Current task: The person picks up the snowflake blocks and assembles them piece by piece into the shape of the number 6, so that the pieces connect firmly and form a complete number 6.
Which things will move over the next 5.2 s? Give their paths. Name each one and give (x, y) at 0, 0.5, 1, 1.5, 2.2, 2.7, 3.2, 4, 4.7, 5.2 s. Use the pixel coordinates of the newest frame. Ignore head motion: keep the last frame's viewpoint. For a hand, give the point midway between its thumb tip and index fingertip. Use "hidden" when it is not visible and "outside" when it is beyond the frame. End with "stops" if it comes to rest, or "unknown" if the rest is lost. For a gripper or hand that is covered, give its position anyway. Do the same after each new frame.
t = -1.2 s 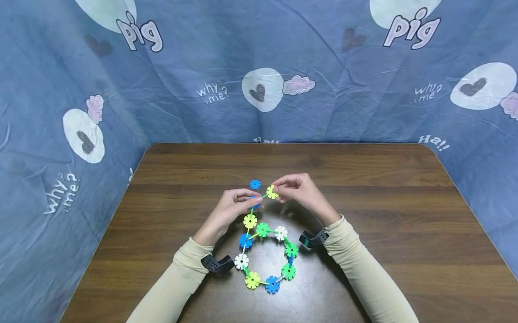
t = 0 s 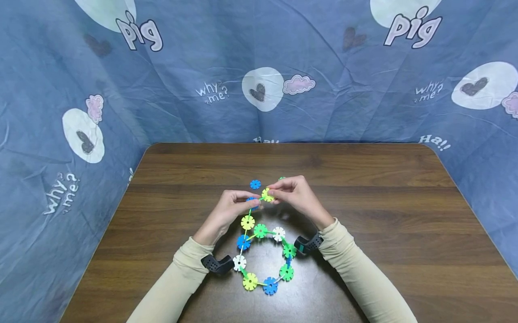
multicolored snowflake block assembly: (262, 243) (263, 245) (267, 248) (265, 252) (264, 251) stops
green snowflake block: (259, 199) (260, 200) (259, 203) (256, 207) (255, 206) (254, 206) (254, 205) (252, 209) stops
yellow snowflake block: (268, 195) (269, 195) (266, 196) (262, 199) (262, 199) (261, 198) (261, 198) (259, 202) stops
green snowflake block: (282, 179) (282, 179) hidden hidden (283, 182) (276, 194) (272, 197) (269, 202) stops
right hand: (261, 192) (261, 192) (261, 192) (263, 189) (274, 182) (271, 193) (268, 198) (265, 203) stops

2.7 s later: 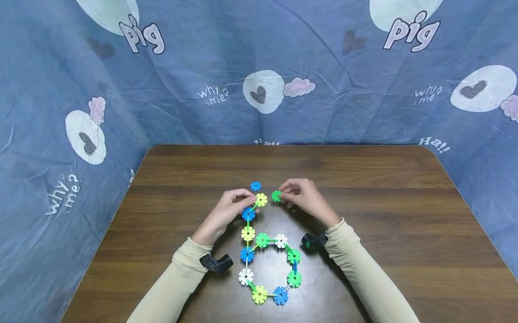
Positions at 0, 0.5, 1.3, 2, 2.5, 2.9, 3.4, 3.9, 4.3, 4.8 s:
green snowflake block: (277, 196) (273, 199) (270, 203) stops
light blue snowflake block: (256, 186) (256, 186) (256, 186) (256, 186) (256, 186) (256, 186) (256, 186) (255, 186) (258, 192) (268, 198)
right hand: (272, 194) (268, 199) (265, 205) (263, 206) (263, 206) (262, 205) (258, 196) (248, 187) (250, 191) (261, 196)

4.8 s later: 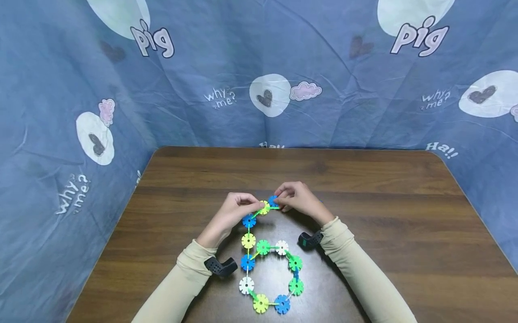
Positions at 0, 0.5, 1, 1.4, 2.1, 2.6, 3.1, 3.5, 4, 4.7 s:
light blue snowflake block: (274, 201) (287, 205) (284, 205) (282, 205) (281, 206) (280, 207) (280, 205) stops
dark blue snowflake block: (316, 202) (316, 202) (316, 202) (316, 202) (316, 202) (316, 202) (316, 202) (316, 202) (316, 202) (302, 204)
right hand: (266, 199) (280, 202) (276, 202) (276, 202) (275, 204) (273, 204) (276, 204) (296, 201) (306, 203) (294, 203)

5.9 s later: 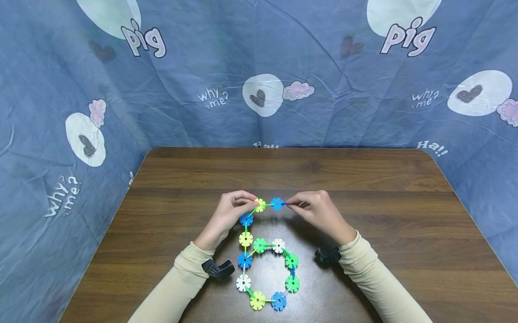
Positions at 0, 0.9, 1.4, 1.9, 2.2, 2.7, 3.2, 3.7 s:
multicolored snowflake block assembly: (262, 257) (261, 259) (259, 259) (264, 256) (263, 253) (261, 243) (273, 224) (275, 223)
green snowflake block: (253, 212) (252, 215) (251, 216) (251, 211) (252, 208) (253, 203) (264, 189) (268, 188)
yellow snowflake block: (260, 205) (259, 209) (258, 210) (263, 205) (261, 204) (260, 198) (270, 185) (274, 184)
green snowflake block: (269, 205) (268, 208) (267, 210) (272, 204) (270, 204) (267, 200) (277, 186) (281, 185)
light blue snowflake block: (278, 204) (277, 207) (276, 210) (280, 204) (278, 204) (275, 202) (285, 188) (289, 187)
dark blue snowflake block: (287, 204) (286, 207) (284, 209) (288, 203) (287, 203) (284, 203) (294, 189) (297, 188)
right hand: (280, 204) (279, 206) (277, 209) (280, 203) (279, 205) (268, 234) (279, 217) (278, 207)

